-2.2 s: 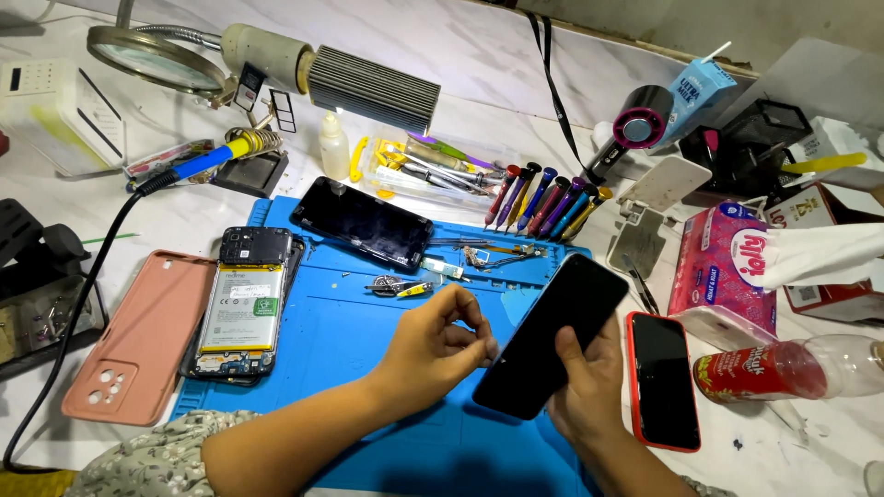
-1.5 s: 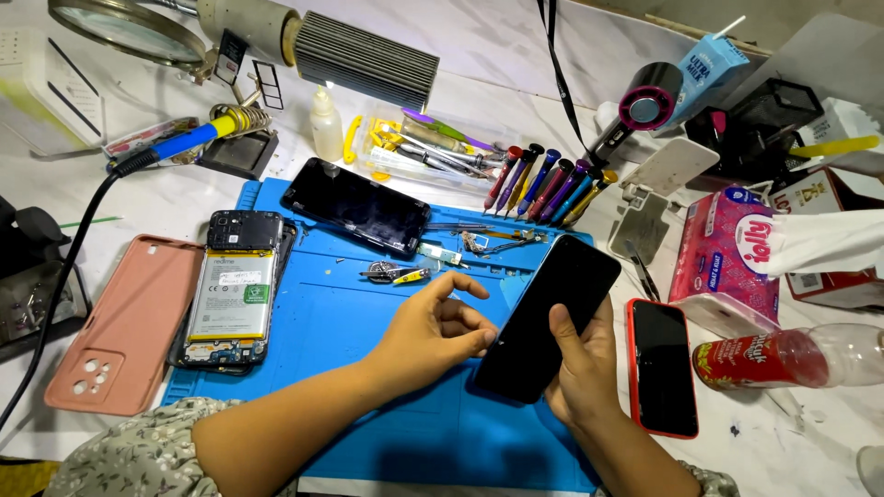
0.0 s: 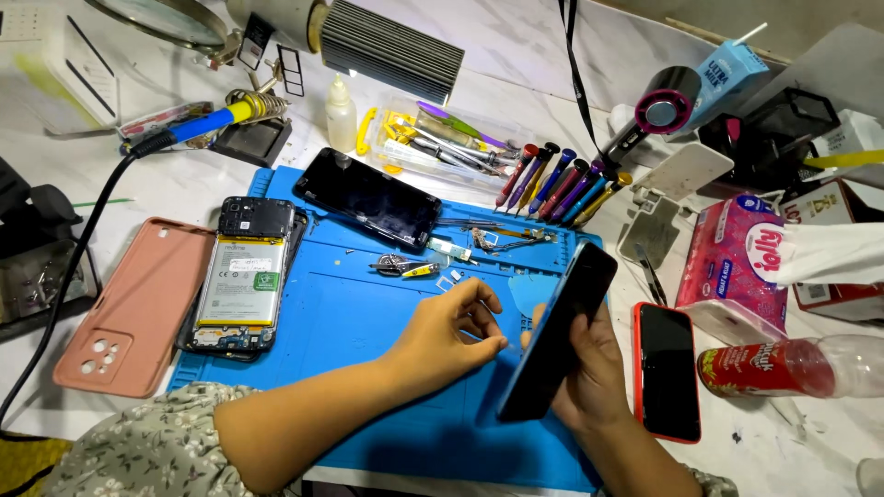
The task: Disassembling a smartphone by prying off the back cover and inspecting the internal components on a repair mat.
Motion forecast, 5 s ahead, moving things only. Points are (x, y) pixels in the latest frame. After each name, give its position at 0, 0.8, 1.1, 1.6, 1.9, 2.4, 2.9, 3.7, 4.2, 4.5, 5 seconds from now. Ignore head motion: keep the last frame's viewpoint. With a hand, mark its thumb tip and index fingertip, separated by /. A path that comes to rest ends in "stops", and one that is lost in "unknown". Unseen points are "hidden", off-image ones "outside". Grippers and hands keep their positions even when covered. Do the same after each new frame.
blue smartphone with black screen: (558, 333) (590, 307) (597, 314) (599, 325) (592, 329) (592, 329) (607, 324) (590, 329) (592, 323) (593, 316) (586, 324)
left hand: (502, 343)/(494, 318) (504, 335)/(494, 312) (500, 338)/(498, 318) (506, 352)/(514, 308) (495, 356)/(504, 322) (489, 355)/(493, 339) (491, 356)/(510, 316) (478, 365)/(492, 343) (472, 352)/(489, 348) (499, 363)/(500, 334) (478, 358)/(490, 343)
right hand: (577, 319)/(573, 289) (594, 306)/(641, 269) (594, 314)/(660, 283) (591, 331)/(672, 309) (578, 335)/(660, 310) (578, 335)/(657, 308) (597, 330)/(672, 307) (574, 336)/(652, 306) (583, 326)/(652, 294) (587, 319)/(655, 287) (576, 328)/(648, 295)

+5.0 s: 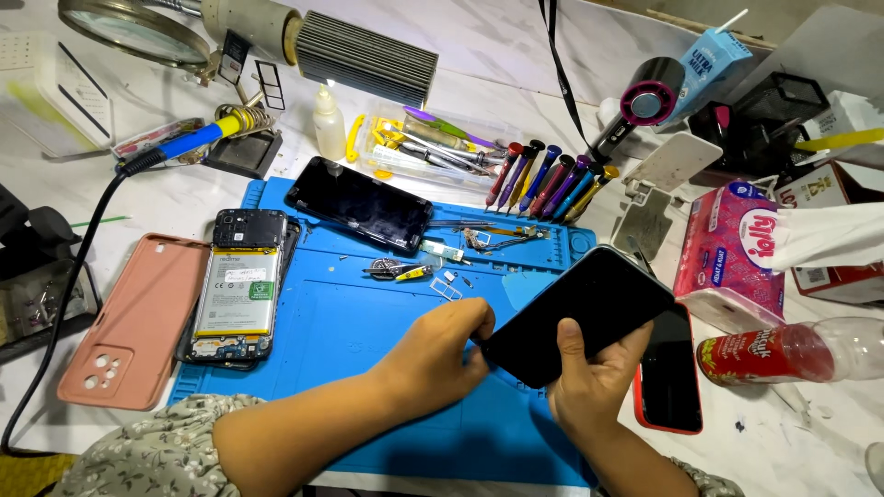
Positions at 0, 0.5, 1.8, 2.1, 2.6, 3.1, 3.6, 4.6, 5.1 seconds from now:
blue smartphone with black screen: (577, 316) (587, 314) (604, 319) (612, 306) (591, 307) (561, 313) (560, 278) (518, 341) (509, 336)
small clear plastic pry pick: hidden hidden hidden hidden hidden (505, 364) (514, 368) (465, 256) (460, 266)
left hand: (472, 355)/(483, 340) (500, 353)/(491, 319) (480, 327)/(481, 317) (488, 315)/(480, 296) (497, 337)/(475, 316) (502, 356)/(478, 338) (509, 367)/(505, 334) (456, 261)/(465, 268) (461, 270)/(444, 240)
right hand: (567, 321)/(638, 285) (580, 319)/(655, 289) (594, 325)/(678, 302) (605, 312)/(686, 288) (608, 309)/(633, 274) (585, 303)/(567, 289) (577, 281)/(589, 263) (585, 340)/(466, 315) (547, 354)/(466, 345)

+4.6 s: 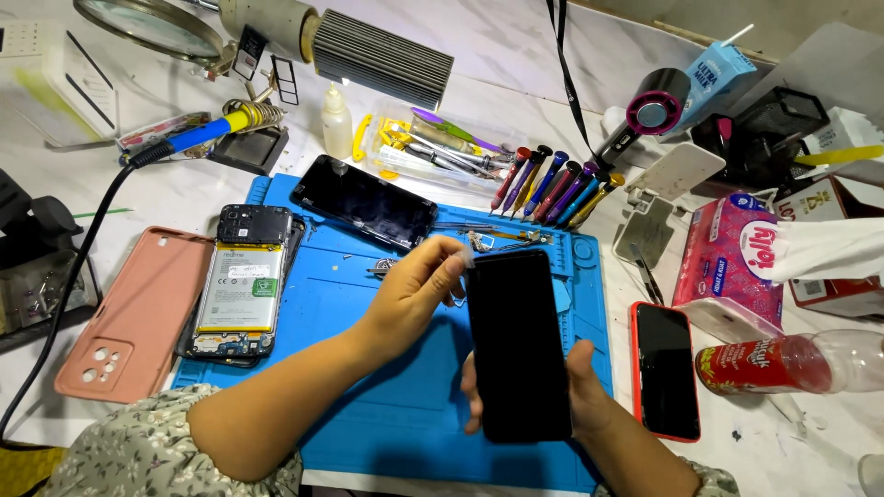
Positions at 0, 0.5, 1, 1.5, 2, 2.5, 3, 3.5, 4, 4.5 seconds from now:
blue smartphone with black screen: (518, 345) (509, 340) (498, 330) (497, 338) (496, 347) (501, 347) (500, 350) (495, 349) (503, 349) (503, 351)
small clear plastic pry pick: (467, 258) (461, 269) (470, 279) hidden hidden hidden hidden hidden hidden hidden
left hand: (457, 263)/(465, 271) (462, 272)/(446, 241) (471, 288)/(454, 242) (469, 295)/(474, 272) (455, 292)/(470, 286) (470, 303)/(472, 281) (463, 303)/(468, 285) (452, 287)/(463, 283) (468, 295)/(468, 273) (460, 295)/(464, 279)
right hand: (586, 346)/(466, 318) (547, 359)/(465, 348) (511, 378)/(478, 328) (508, 398)/(474, 337) (506, 408)/(468, 352) (520, 400)/(476, 345) (521, 403)/(472, 351) (525, 391)/(472, 351) (531, 375)/(472, 346) (528, 376)/(470, 357)

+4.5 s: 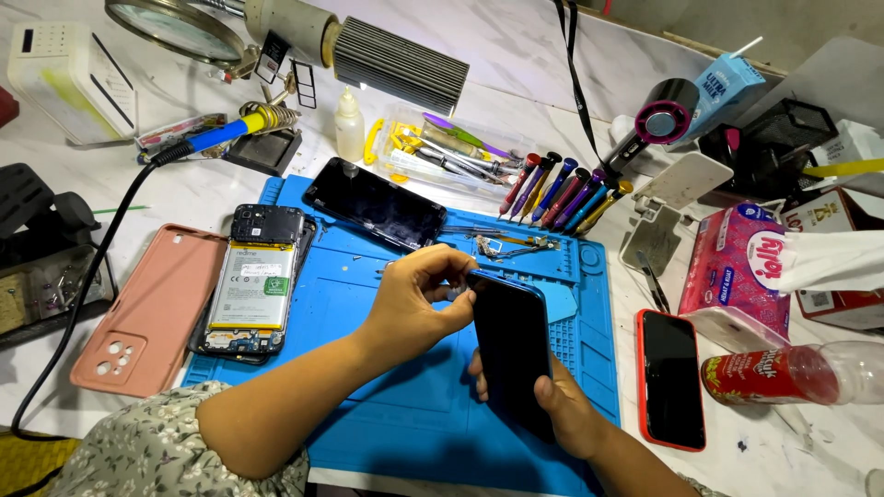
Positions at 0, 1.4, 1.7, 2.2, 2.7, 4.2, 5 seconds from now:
blue smartphone with black screen: (512, 352) (516, 328) (509, 333) (515, 342) (529, 347) (525, 344) (514, 446)
small clear plastic pry pick: hidden (489, 288) (483, 281) (477, 280) (481, 276) (476, 273) (470, 266)
left hand: (470, 297)/(475, 281) (489, 295)/(484, 272) (483, 285)/(478, 280) (476, 275)/(470, 276) (476, 282)/(479, 240) (477, 284)/(469, 259) (469, 264)/(459, 246)
right hand: (538, 376)/(480, 357) (522, 378)/(499, 318) (513, 385)/(495, 320) (528, 394)/(489, 345) (565, 360)/(483, 351) (566, 347)/(481, 356) (571, 348)/(465, 326)

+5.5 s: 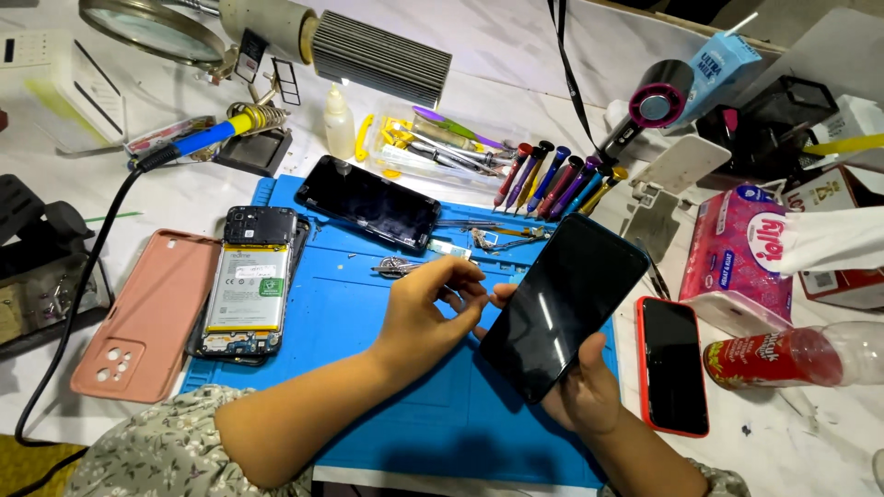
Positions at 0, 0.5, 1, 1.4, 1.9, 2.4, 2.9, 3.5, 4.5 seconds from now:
blue smartphone with black screen: (562, 306) (540, 316) (530, 321) (529, 318) (521, 324) (519, 331) stops
left hand: (483, 300)/(482, 282) (478, 291)/(475, 275) (485, 295)/(481, 282) (496, 314)/(487, 282) (489, 315)/(494, 297) (475, 309)/(494, 300) (488, 322)/(488, 304) (476, 318)/(492, 314) (473, 320)/(485, 318)
right hand: (597, 334)/(512, 286) (580, 336)/(494, 296) (576, 341)/(489, 322) (569, 333)/(497, 309) (560, 347)/(495, 318) (562, 351)/(488, 326) (563, 349)/(495, 319) (572, 349)/(493, 315) (573, 347)/(492, 316)

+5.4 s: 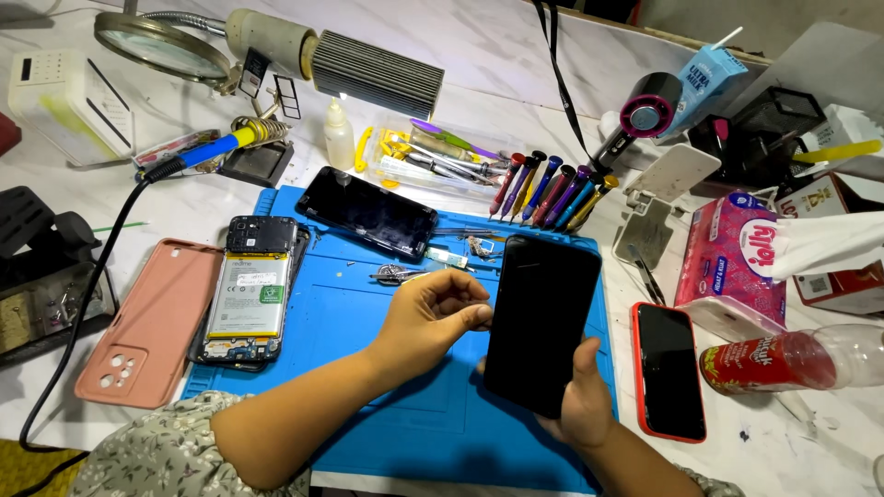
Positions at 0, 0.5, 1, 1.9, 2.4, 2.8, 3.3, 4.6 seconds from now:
blue smartphone with black screen: (541, 326) (534, 321) (521, 336) (596, 340) (603, 344) (616, 340) (615, 338) (608, 338)
left hand: (490, 313)/(485, 302) (485, 308)/(482, 306) (461, 285)/(469, 284) (468, 294)/(480, 287) (480, 298)/(478, 285) (451, 286)/(458, 278) (406, 309)/(425, 305) (409, 337)/(414, 346)
right hand: (591, 338)/(503, 318) (587, 308)/(499, 315) (584, 315)/(487, 319) (588, 309)/(535, 301) (617, 317)/(536, 330) (629, 307)/(554, 315) stops

